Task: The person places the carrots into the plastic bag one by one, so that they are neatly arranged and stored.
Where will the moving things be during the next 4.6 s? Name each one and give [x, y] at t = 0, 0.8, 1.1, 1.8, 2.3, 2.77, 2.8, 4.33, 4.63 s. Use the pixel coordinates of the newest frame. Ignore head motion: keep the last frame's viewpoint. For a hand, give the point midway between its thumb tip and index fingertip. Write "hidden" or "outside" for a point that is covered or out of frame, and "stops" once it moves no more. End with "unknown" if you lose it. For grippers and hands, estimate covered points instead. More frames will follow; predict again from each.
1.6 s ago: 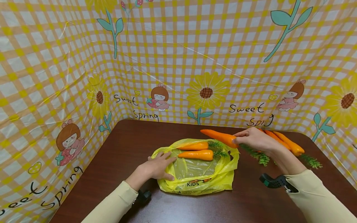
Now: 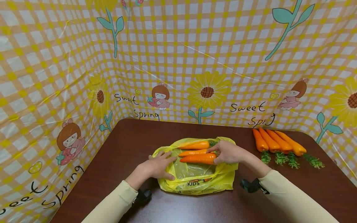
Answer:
right hand: [219, 157] [220, 161] [218, 162] [217, 159] [216, 144] [212, 141] [211, 141] [215, 141] [212, 149]

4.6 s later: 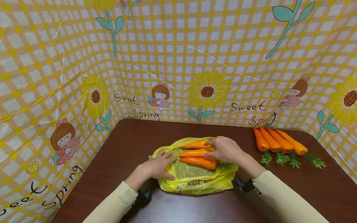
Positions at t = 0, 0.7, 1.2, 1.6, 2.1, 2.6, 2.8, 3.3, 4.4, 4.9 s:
right hand: [212, 150] [212, 157] [212, 157] [216, 150] [236, 137] [256, 133] [260, 133] [268, 136] [270, 142] [269, 146]

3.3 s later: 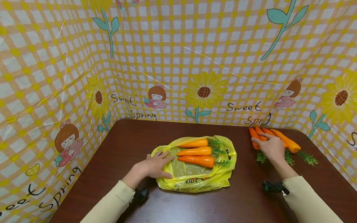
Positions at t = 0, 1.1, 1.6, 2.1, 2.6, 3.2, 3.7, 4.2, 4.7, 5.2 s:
orange carrot with green leaves: [255, 138] [255, 137] [254, 137] [252, 137] [252, 137] [249, 135] [243, 131] [234, 134] [222, 138] [210, 148]
right hand: [263, 135] [265, 141] [264, 145] [263, 147] [263, 146] [260, 140] [257, 135] [248, 137] [238, 141] [226, 150]

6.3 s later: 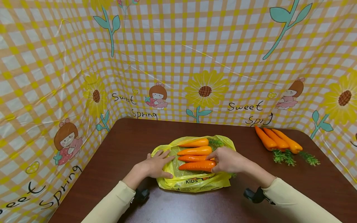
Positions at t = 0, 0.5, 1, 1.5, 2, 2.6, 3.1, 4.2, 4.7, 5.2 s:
right hand: [217, 165] [218, 168] [217, 168] [215, 161] [217, 158] [216, 156] [211, 158] [212, 148] [213, 141] [212, 140]

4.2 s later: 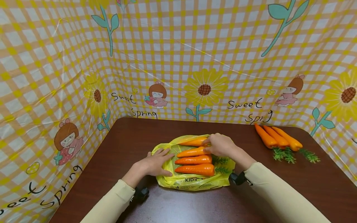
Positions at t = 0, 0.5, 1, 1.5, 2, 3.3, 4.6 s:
right hand: [211, 147] [212, 139] [212, 139] [213, 139] [218, 158] [225, 171] [244, 138]

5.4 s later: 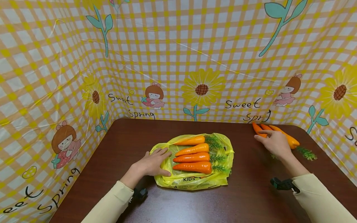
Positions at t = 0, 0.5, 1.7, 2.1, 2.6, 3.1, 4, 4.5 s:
orange carrot with green leaves: [260, 131] [261, 133] [262, 135] [260, 135] [257, 133] [247, 128] [217, 130] [205, 137]
right hand: [264, 133] [271, 134] [275, 141] [274, 139] [268, 140] [260, 134] [235, 133] [224, 138]

